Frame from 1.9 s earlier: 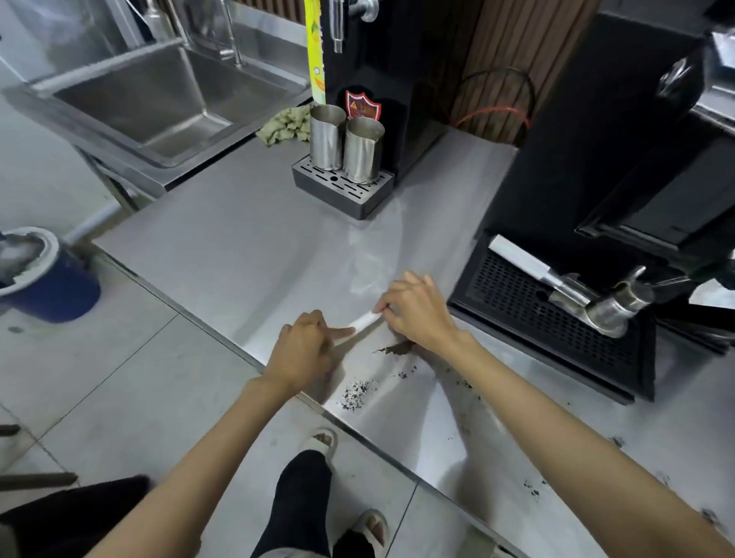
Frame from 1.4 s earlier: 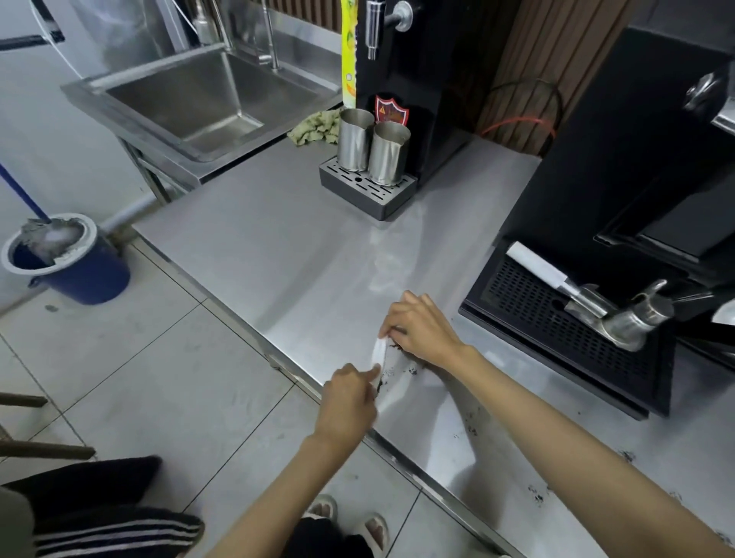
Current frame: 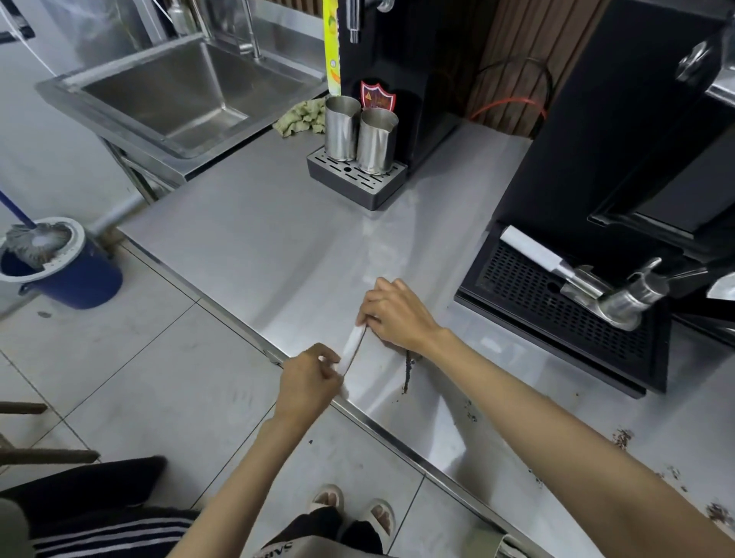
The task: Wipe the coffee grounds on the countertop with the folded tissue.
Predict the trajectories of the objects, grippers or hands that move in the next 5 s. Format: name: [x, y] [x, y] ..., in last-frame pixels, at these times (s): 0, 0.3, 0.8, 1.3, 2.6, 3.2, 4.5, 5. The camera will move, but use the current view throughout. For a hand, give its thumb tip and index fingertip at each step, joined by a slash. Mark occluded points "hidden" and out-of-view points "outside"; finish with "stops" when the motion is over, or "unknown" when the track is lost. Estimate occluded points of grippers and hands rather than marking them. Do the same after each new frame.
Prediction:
folded white tissue: [351, 347] [389, 365] [402, 300] [429, 328] [449, 343] [436, 354] [465, 382] [425, 395]
dark coffee grounds: [408, 370] [407, 373] [418, 346] [418, 346] [423, 356] [420, 365] [473, 388] [476, 396]
left hand: [326, 374]/[340, 363] [384, 395]/[387, 380] [373, 314]/[386, 292] [398, 328]/[415, 319] [416, 318]/[450, 324] [403, 339]/[431, 341] [447, 409]/[460, 381] [416, 439]/[427, 414]
right hand: [365, 313]/[358, 319] [387, 330]/[380, 338] [420, 272]/[413, 276] [464, 336]/[454, 338] [483, 351]/[469, 345] [469, 358]/[456, 350] [474, 354]/[463, 359] [425, 364]/[419, 371]

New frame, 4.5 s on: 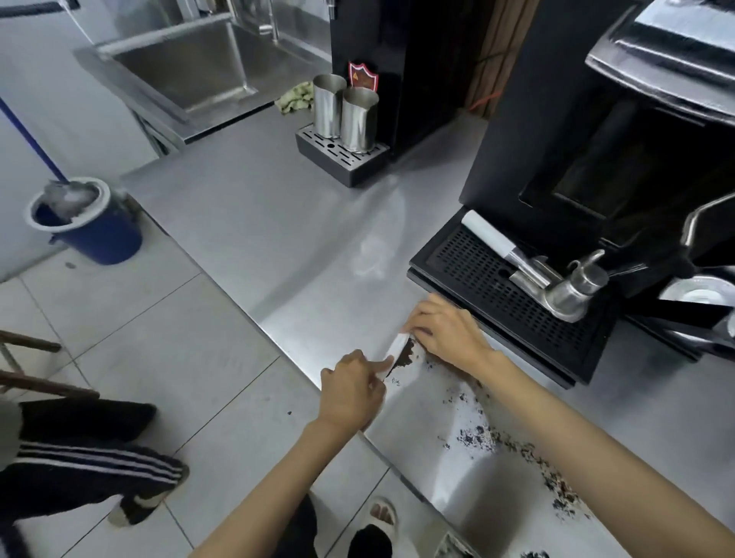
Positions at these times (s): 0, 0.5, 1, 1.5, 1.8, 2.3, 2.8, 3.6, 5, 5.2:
folded white tissue: [396, 350] [355, 356] [415, 365] [406, 330] [434, 355] [477, 350] [502, 360] [494, 367] [529, 426] [524, 431]
dark coffee grounds: [404, 357] [406, 365] [427, 360] [425, 360] [433, 372] [449, 393] [449, 393] [449, 393] [504, 438] [505, 438]
left hand: [372, 370]/[392, 348] [336, 392]/[353, 372] [412, 394]/[418, 367] [381, 346]/[395, 328] [403, 365]/[426, 352] [442, 340]/[466, 332] [475, 340]/[498, 343] [466, 346]/[489, 352] [502, 389]/[522, 399] [493, 391]/[516, 404]
right hand: [410, 325]/[401, 329] [361, 328]/[355, 334] [414, 329]/[408, 339] [430, 306]/[423, 307] [464, 341]/[459, 346] [510, 349]/[503, 346] [540, 373]/[526, 362] [535, 376]/[522, 367] [560, 459]/[554, 450] [559, 461]/[550, 447]

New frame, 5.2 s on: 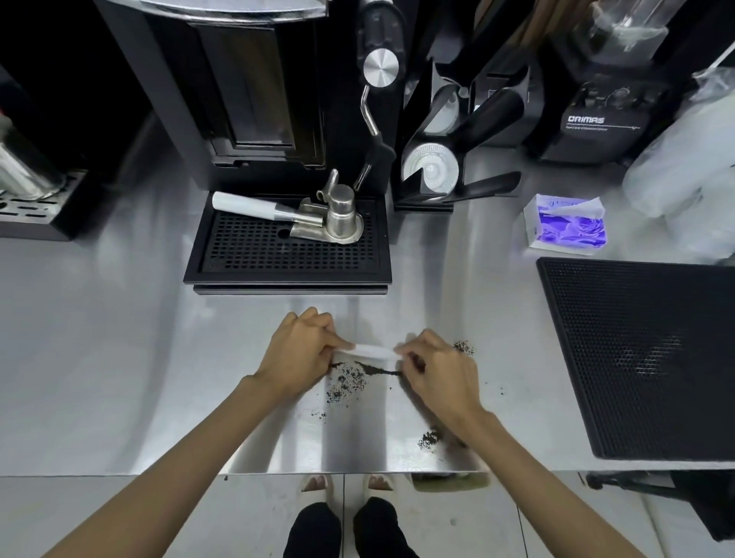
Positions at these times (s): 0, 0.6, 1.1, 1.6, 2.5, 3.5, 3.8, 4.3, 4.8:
folded white tissue: [371, 352] [428, 331] [429, 331] [472, 335] [506, 359] [282, 344] [262, 371] [349, 377] [306, 401]
dark coffee grounds: [354, 374] [378, 374] [378, 374] [378, 374] [378, 374] [378, 374] [292, 379] [372, 370] [401, 406]
left hand: [331, 341]/[355, 336] [387, 321]/[415, 316] [387, 320]/[414, 318] [436, 313]/[461, 313] [476, 333]/[498, 336] [240, 359]/[263, 346] [233, 404]/[250, 387] [336, 412]/[345, 386] [298, 447]/[312, 423]
right hand: [404, 354]/[394, 349] [455, 333]/[446, 329] [462, 333]/[452, 327] [502, 346]/[495, 344] [538, 377]/[530, 373] [316, 318]/[304, 322] [282, 333]/[272, 341] [356, 341]/[348, 349] [300, 359]/[295, 369]

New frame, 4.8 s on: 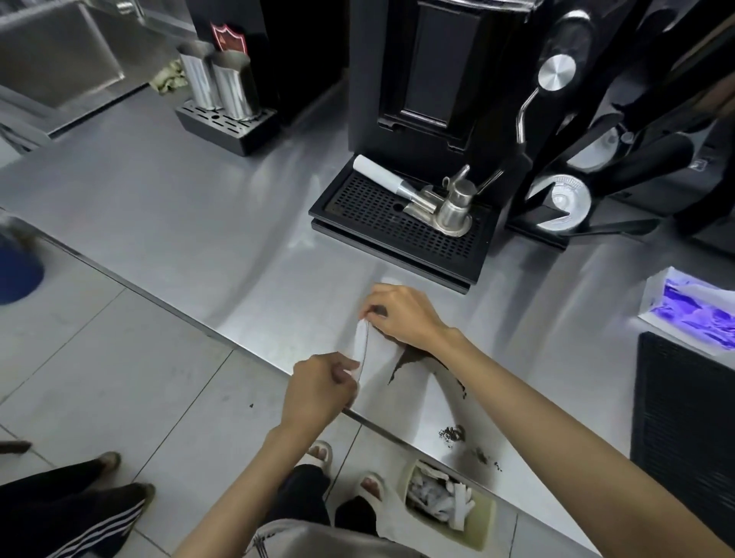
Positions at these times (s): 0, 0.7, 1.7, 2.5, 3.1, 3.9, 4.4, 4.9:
folded white tissue: [359, 345] [412, 318] [445, 344] [365, 344] [408, 378] [472, 415] [480, 382] [483, 427]
dark coffee grounds: [413, 357] [413, 357] [413, 357] [413, 357] [413, 357] [488, 428] [487, 429] [492, 458]
left hand: [339, 376]/[356, 365] [382, 333]/[401, 318] [415, 338]/[433, 332] [326, 352]/[344, 343] [375, 402]/[396, 384] [456, 449]/[466, 423] [444, 385]/[461, 373] [448, 435]/[466, 420]
right hand: [370, 310]/[361, 317] [436, 292]/[427, 295] [479, 340]/[470, 338] [399, 333]/[389, 332] [432, 356]/[421, 357] [487, 382]/[473, 385] [513, 372]/[500, 372] [519, 414]/[506, 412]

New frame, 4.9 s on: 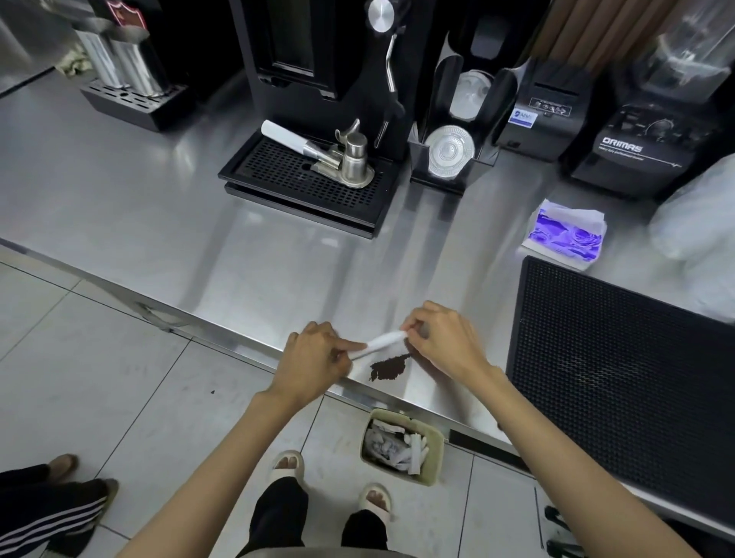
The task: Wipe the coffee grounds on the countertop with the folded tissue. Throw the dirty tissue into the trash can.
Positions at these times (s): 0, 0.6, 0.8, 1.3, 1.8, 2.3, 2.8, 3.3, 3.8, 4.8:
folded white tissue: [380, 343] [403, 354] [433, 364] [435, 344] [442, 383] [429, 379] [454, 378] [450, 408] [453, 415] [444, 457]
dark coffee grounds: [389, 368] [408, 371] [438, 381] [443, 381] [447, 403] [446, 402] [446, 402] [438, 419] hidden hidden
left hand: [348, 352]/[365, 338] [386, 385]/[394, 367] [416, 395]/[425, 375] [400, 351]/[417, 340] [405, 376]/[427, 368] [396, 391]/[417, 380] [418, 370]/[438, 366] [414, 397]/[435, 394] [413, 400]/[436, 400] [402, 439]/[417, 444]
right hand: [411, 329]/[401, 329] [421, 329]/[411, 333] [446, 337]/[437, 341] [461, 331]/[452, 333] [477, 377]/[466, 374] [458, 360]/[447, 362] [490, 372]/[479, 371] [485, 408]/[477, 402] [494, 419]/[482, 412] [482, 469]/[474, 462]

